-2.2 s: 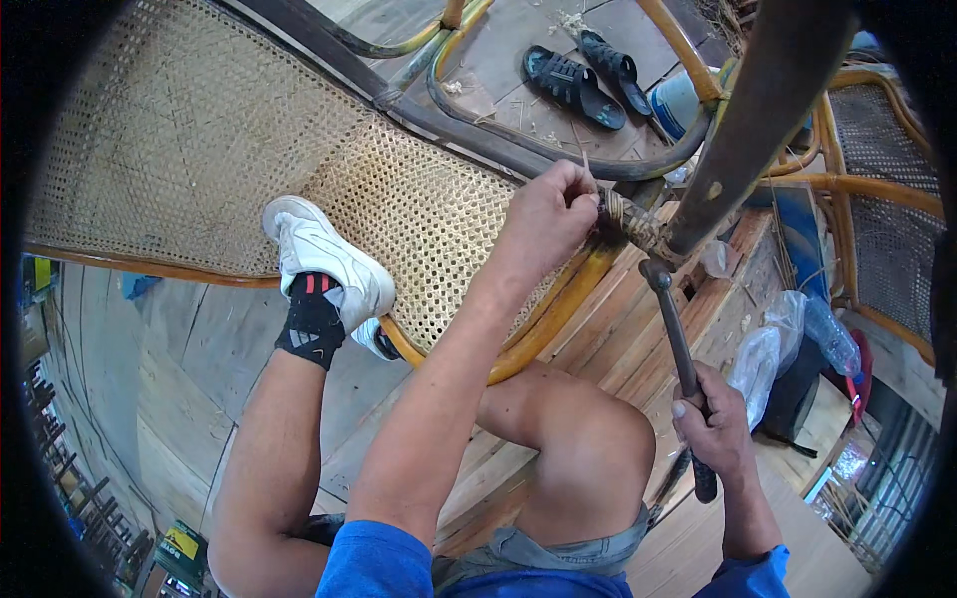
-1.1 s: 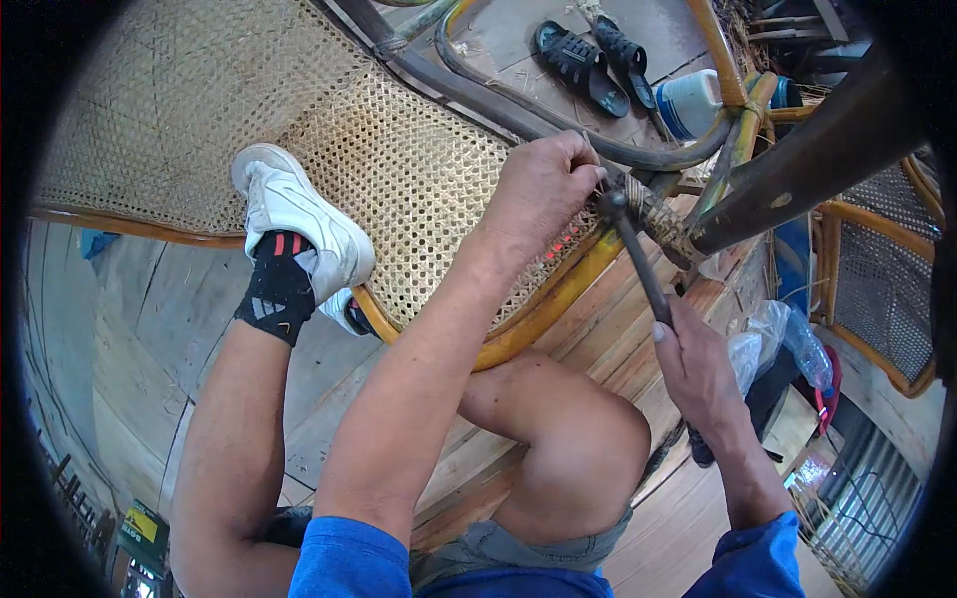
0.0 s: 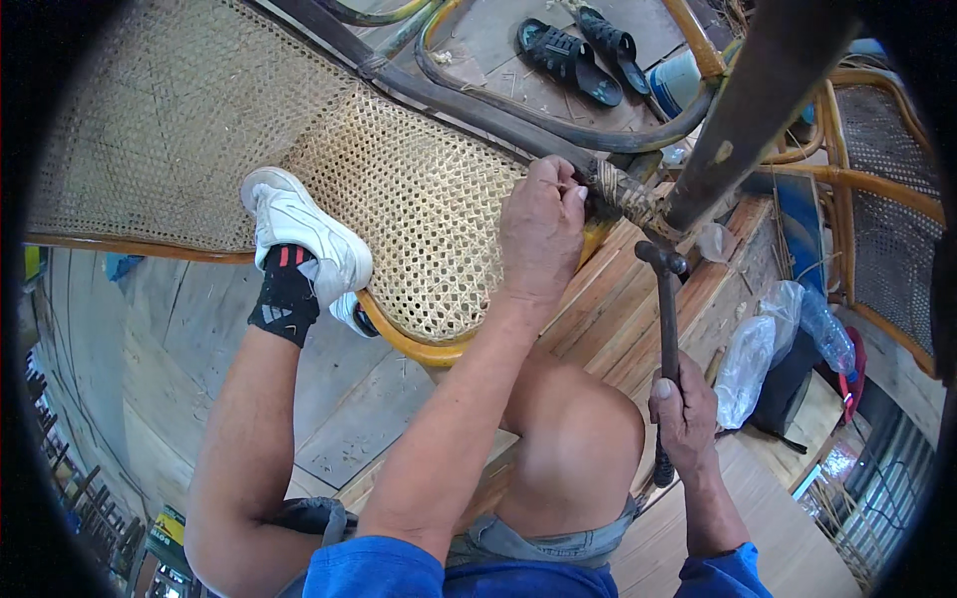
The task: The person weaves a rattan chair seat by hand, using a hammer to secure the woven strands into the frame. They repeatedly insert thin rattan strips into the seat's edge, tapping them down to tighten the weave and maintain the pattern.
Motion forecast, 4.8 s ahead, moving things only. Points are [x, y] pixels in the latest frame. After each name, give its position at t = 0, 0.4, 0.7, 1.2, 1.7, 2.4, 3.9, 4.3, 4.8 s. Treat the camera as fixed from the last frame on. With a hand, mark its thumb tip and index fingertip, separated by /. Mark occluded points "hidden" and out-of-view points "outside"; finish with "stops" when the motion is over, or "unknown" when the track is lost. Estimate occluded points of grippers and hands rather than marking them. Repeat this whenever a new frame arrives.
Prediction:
hammer with dark handle: [668, 347] [672, 359] [668, 363] [674, 355] [655, 302] [649, 294] [646, 288] [642, 298] [659, 429]
thin rattan strip: [565, 185] [578, 205] [573, 193] [570, 183] [563, 184] [549, 180] stops
left hand: [577, 191]/[567, 175] [575, 199]/[572, 184] [573, 197]/[563, 184] [560, 186]/[548, 177] [558, 181]/[551, 188] [561, 175]/[552, 186] [551, 182]/[540, 188] [553, 185]/[545, 188] [537, 171]/[528, 191]
right hand: [660, 380]/[660, 360] [658, 388]/[659, 367] [654, 391]/[656, 366] [658, 382]/[660, 360] [655, 324]/[658, 297] [655, 301]/[660, 281] [651, 305]/[651, 287] [645, 313]/[649, 300] [639, 457]/[646, 449]

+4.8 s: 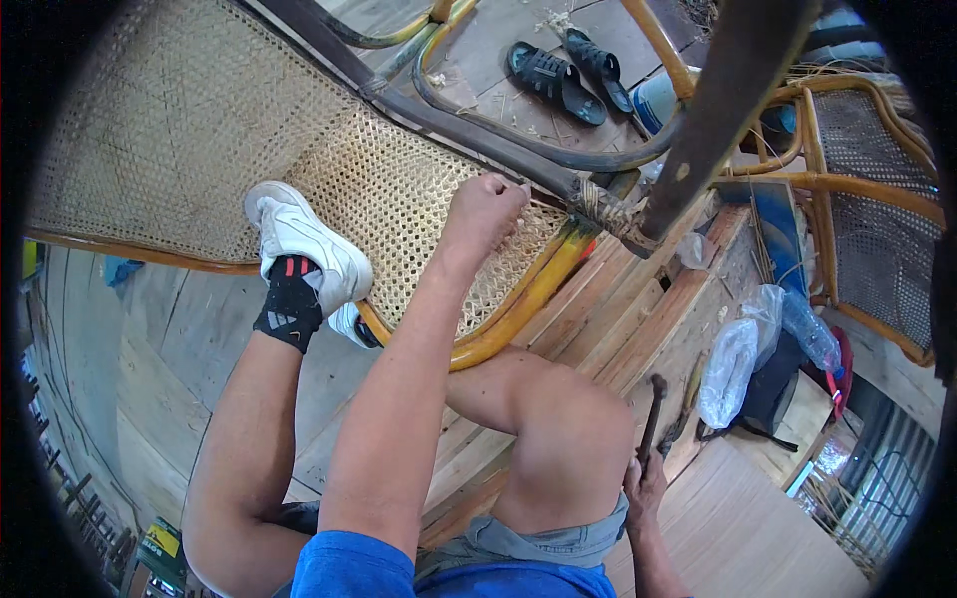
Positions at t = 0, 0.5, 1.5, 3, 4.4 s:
hammer with dark handle: [649, 431] [625, 448] [645, 440] stops
left hand: [528, 188]/[520, 207] [510, 187]/[492, 189] [374, 345]/[375, 366] [585, 404]/[594, 391] [545, 178]/[547, 184]
right hand: [631, 460]/[637, 452] [605, 473]/[622, 459] [683, 437]/[681, 434] [610, 393]/[607, 383] [580, 212]/[578, 205]

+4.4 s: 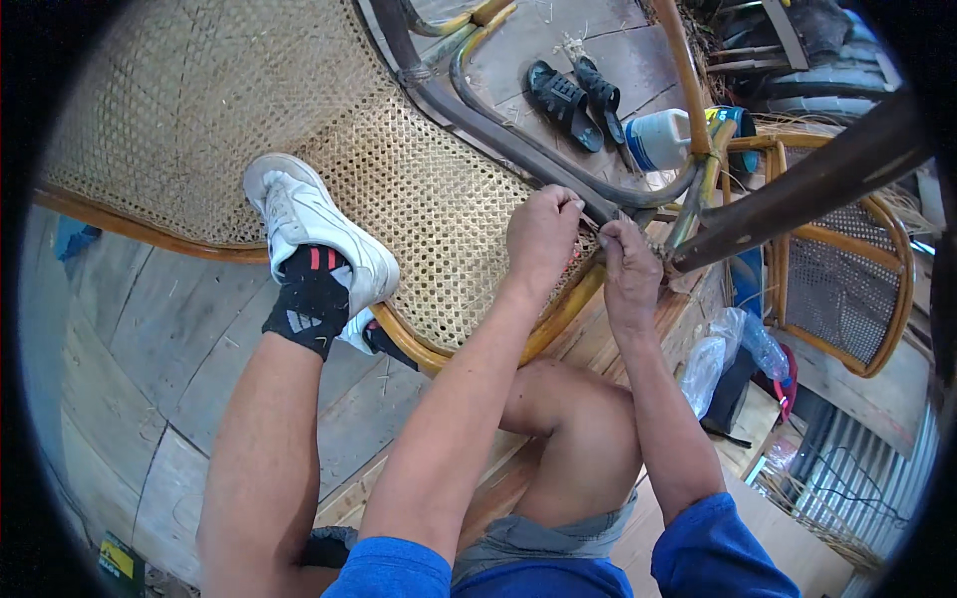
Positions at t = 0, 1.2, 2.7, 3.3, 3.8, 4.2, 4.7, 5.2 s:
red squeeze glue bottle: [568, 275] [568, 275] [568, 275] [568, 275] [568, 275] [568, 275] [497, 284] [633, 321]
thin rattan strip: [589, 223] [579, 224] [576, 223] [575, 219] [581, 216] [571, 214] [556, 215] [583, 216]
left hand: [578, 202]/[574, 207] [576, 213]/[573, 214] [575, 214]/[573, 213] [570, 208]/[567, 204] [558, 205]/[551, 200] [543, 200]/[536, 207] [528, 202]/[514, 208] [557, 202]/[543, 207]
right hand: [606, 238]/[605, 231] [604, 229]/[606, 223] [605, 236]/[604, 234] [641, 278]/[638, 271] [616, 465]/[617, 464] [612, 328]/[613, 319] [514, 256]/[526, 253] [619, 324]/[640, 307]

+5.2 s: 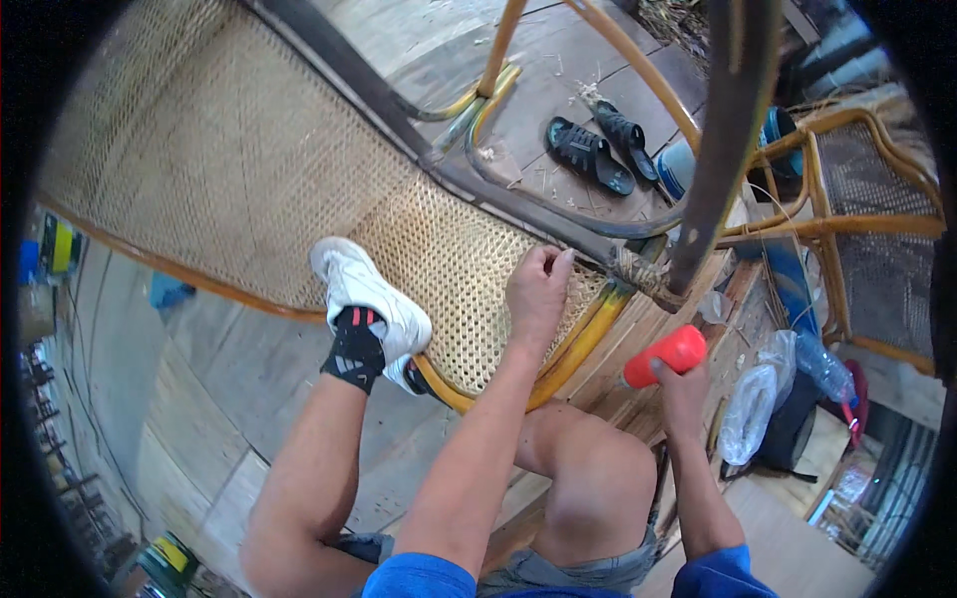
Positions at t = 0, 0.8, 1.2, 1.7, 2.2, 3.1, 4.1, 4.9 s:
red squeeze glue bottle: [665, 359] [624, 316] [612, 310] [612, 301] [605, 300] [609, 325] [574, 302] [697, 348]
right hand: [653, 363]/[677, 344] [644, 328]/[705, 279] [652, 318]/[693, 276] [660, 304]/[694, 273] [658, 298]/[692, 267] [685, 325]/[726, 282] [648, 295]/[681, 247] [748, 348]/[770, 328]

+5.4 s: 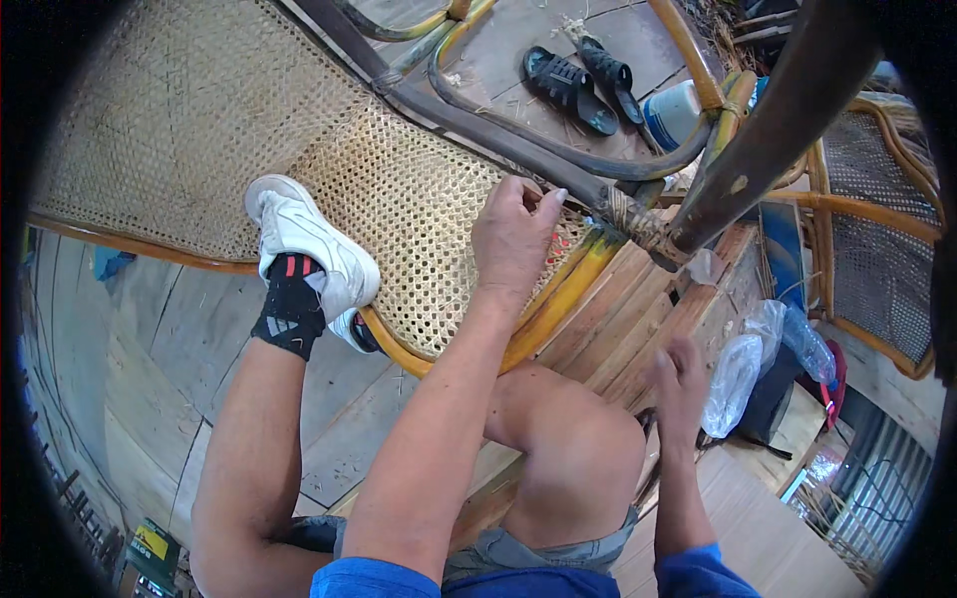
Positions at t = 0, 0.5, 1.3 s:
hammer with dark handle: [646, 425] [653, 438] [657, 309]
right hand: [663, 356]/[670, 340] [633, 470]/[642, 460] [655, 302]/[661, 322]

